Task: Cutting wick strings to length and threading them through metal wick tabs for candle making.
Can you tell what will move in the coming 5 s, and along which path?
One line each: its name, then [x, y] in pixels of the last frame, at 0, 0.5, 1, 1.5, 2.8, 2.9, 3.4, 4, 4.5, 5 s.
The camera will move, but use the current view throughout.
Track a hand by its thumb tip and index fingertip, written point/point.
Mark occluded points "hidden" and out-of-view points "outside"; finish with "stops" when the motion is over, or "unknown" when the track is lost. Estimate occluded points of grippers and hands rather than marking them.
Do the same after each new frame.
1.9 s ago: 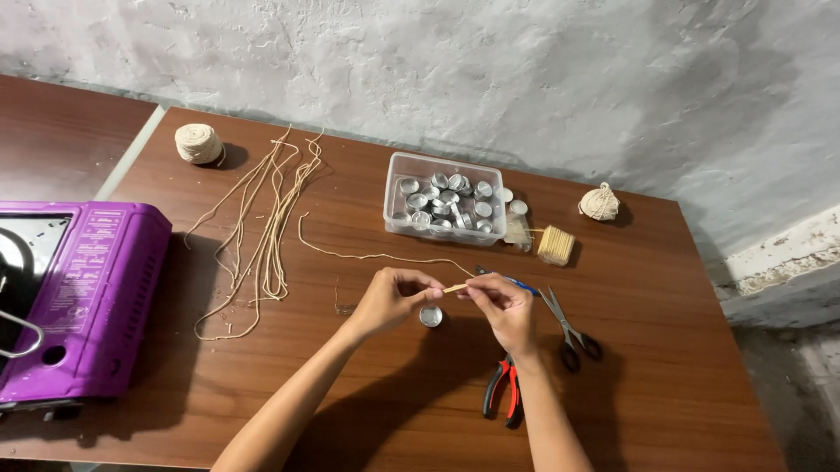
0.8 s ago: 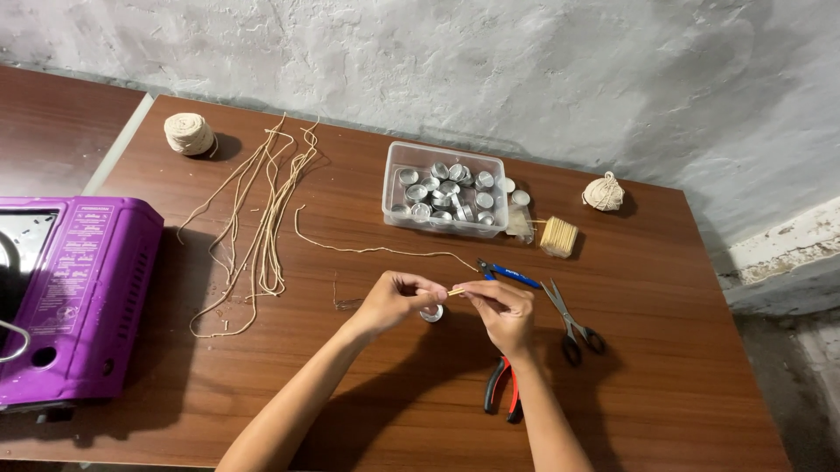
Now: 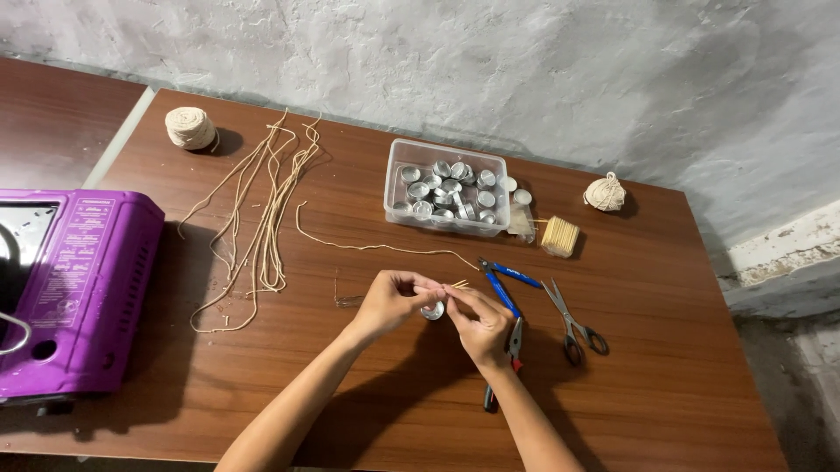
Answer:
wooden toothpicks holding a wick: [455, 286] [443, 292] [443, 298] [442, 299] [435, 299] [436, 298] [434, 302] stops
left hand: [444, 295]/[443, 286] [433, 297]/[435, 288] [434, 302]/[434, 286] [438, 305]/[436, 287] [428, 299]/[421, 282] [427, 299]/[421, 282] [423, 304]/[420, 292] stops
right hand: [449, 295]/[443, 290] [443, 297]/[442, 285] [446, 297]/[443, 298] [446, 295]/[443, 296] [445, 300]/[442, 298] [443, 300]/[440, 298] [447, 308]/[442, 302] [449, 310]/[446, 309] stops

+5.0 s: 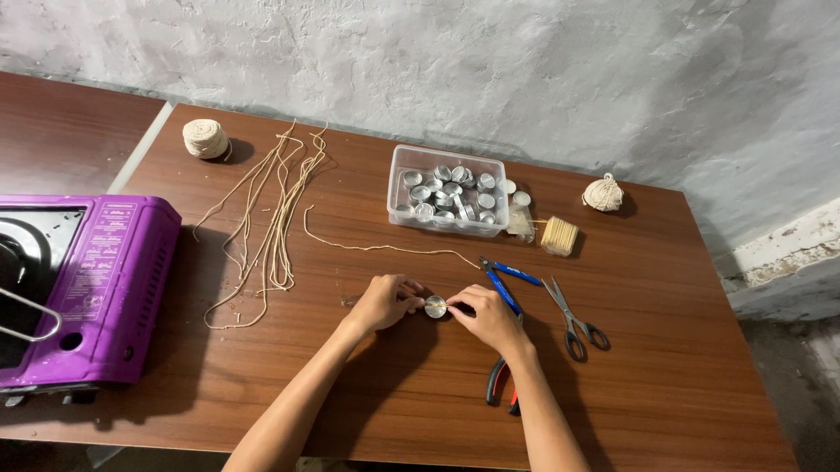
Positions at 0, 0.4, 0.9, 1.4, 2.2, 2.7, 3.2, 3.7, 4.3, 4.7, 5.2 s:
wooden toothpicks holding a wick: [437, 304] [438, 306] [438, 303] [438, 303] [439, 304] [439, 304] [439, 304] [439, 304] [555, 278] [643, 286] [645, 290]
aluminium tealight cup: [436, 307] [436, 307] [436, 307] [436, 307] [436, 307] [436, 307] [436, 307] [440, 308] [552, 282] [641, 291] [642, 293]
left hand: [421, 303]/[420, 292] [423, 303]/[421, 292] [423, 303]/[421, 293] [424, 302]/[422, 297] [423, 302]/[422, 299] [424, 302]/[422, 298] [421, 298]/[419, 293] [369, 299]/[361, 283] [360, 303]/[349, 277] [364, 301]/[362, 280] [367, 298]/[363, 289]
right hand: [451, 310]/[449, 307] [451, 312]/[449, 306] [450, 316]/[448, 304] [450, 313]/[449, 304] [452, 312]/[450, 306] [453, 313]/[451, 305] [446, 328]/[446, 291] [445, 324]/[447, 299] [550, 298]/[555, 275] [640, 302]/[648, 289] [638, 308]/[657, 285]

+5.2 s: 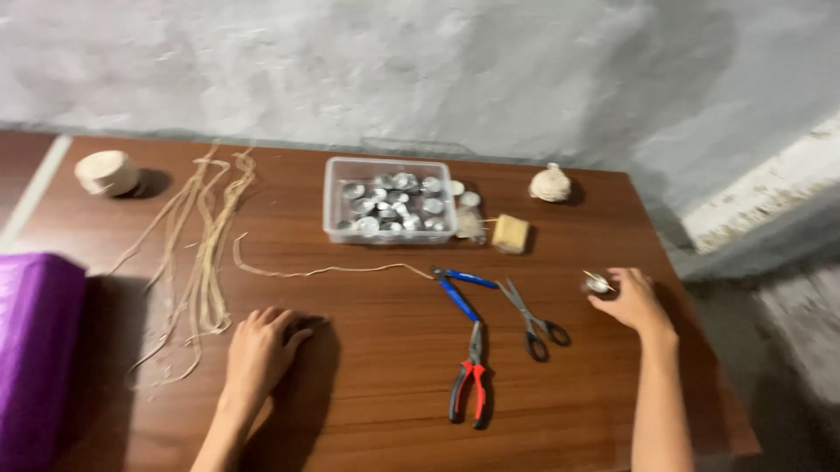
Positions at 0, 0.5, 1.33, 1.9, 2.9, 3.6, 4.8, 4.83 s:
blue-handled wire cutters: [461, 288] [461, 288] [461, 288] [461, 288] [461, 288] [454, 272] [407, 322] [407, 322]
thin copper wire: [318, 323] [318, 323] [329, 316] [359, 292] [378, 314] [374, 312] stops
left hand: [309, 331]/[305, 322] [303, 323]/[298, 318] [320, 323]/[308, 312] [358, 290]/[358, 295] [379, 321]/[379, 312] [373, 317]/[373, 307] [369, 319]/[366, 305] [370, 319]/[366, 306]
right hand: [591, 300]/[608, 273] [441, 369]/[440, 358] [338, 320]/[339, 316] [414, 366]/[449, 342] [534, 340]/[542, 319] [448, 295]/[463, 275] [406, 334]/[403, 318] [406, 334]/[403, 318]

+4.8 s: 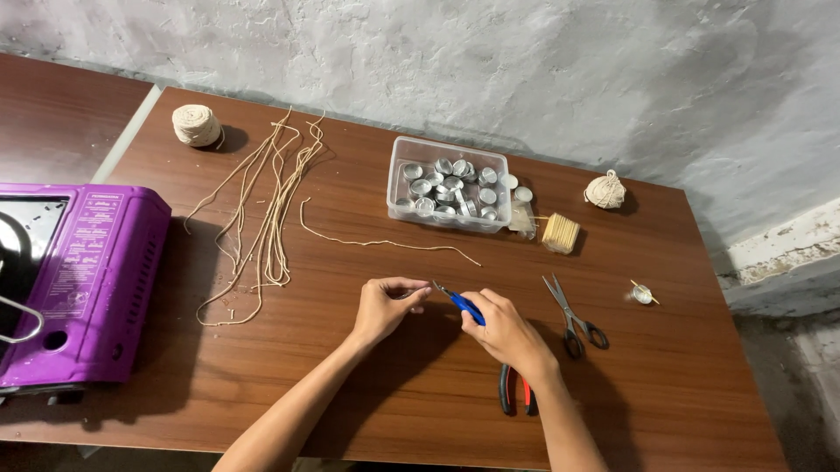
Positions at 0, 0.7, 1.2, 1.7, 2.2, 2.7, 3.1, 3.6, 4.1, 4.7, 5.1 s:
left hand: [431, 293]/[427, 281] [426, 296]/[428, 283] [428, 297]/[430, 285] [433, 291]/[431, 280] [428, 288]/[423, 277] [428, 287]/[423, 277] [429, 292]/[430, 287] [430, 292]/[431, 288] [434, 290]/[434, 286] [424, 281]/[424, 277] [420, 279]/[419, 276]
right hand: [464, 313]/[460, 299] [464, 315]/[463, 297] [462, 316]/[461, 296] [463, 314]/[458, 305] [461, 319]/[453, 321] [451, 316]/[447, 320] [456, 316]/[458, 323] [455, 318]/[461, 324] [455, 319]/[461, 322] [465, 315]/[466, 327] [458, 322]/[470, 316]

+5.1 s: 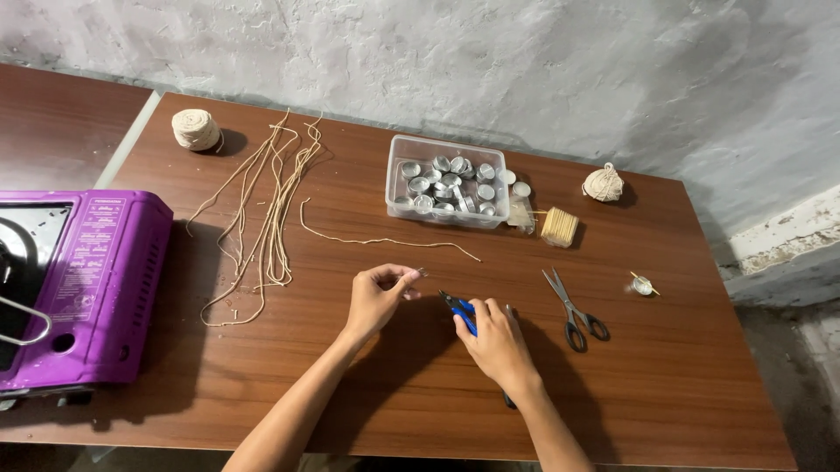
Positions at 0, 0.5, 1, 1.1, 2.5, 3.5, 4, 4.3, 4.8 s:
blue-handled wire cutters: [459, 309] [459, 318] [441, 323] [447, 316] stops
thin copper wire: [421, 273] [409, 269] hidden hidden [310, 289] stops
aluminium tealight cup: hidden hidden hidden hidden hidden hidden [412, 158] [417, 147] [438, 168]
left hand: [419, 274]/[418, 272] [403, 264]/[404, 284] [328, 273]/[316, 276] [323, 274]/[313, 279] [419, 284]/[417, 277] [392, 299]/[388, 296] stops
right hand: [458, 316]/[470, 310] [453, 326]/[471, 308] [429, 333]/[454, 310] [426, 337]/[455, 309] [428, 351]/[450, 307] [416, 177]/[417, 157] [404, 171]/[406, 152] [414, 159]/[417, 132] [434, 180]/[439, 165]

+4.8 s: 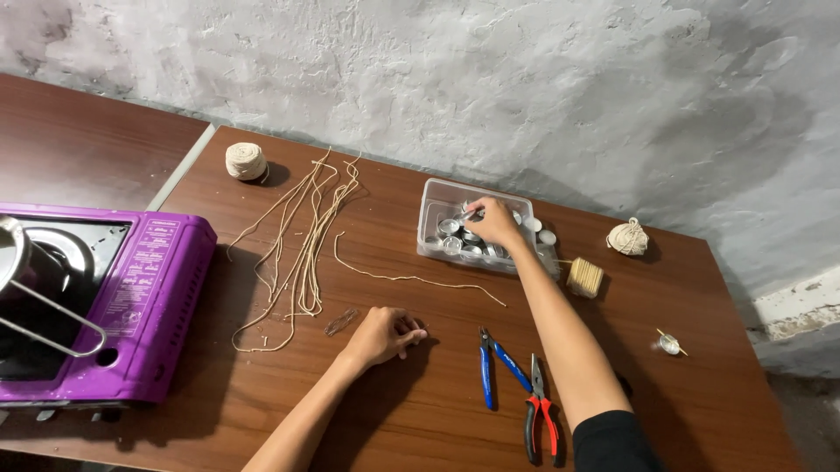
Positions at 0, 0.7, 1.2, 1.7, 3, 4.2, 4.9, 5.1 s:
aluminium tealight cup: hidden hidden hidden hidden hidden [463, 215] [452, 310] [437, 336]
right hand: [464, 223]/[469, 210] [480, 232]/[475, 219] [476, 239]/[475, 220] [481, 237]/[484, 218] [432, 239]/[431, 231] [471, 227]/[459, 213] [442, 329]/[444, 294] [446, 351]/[445, 309]

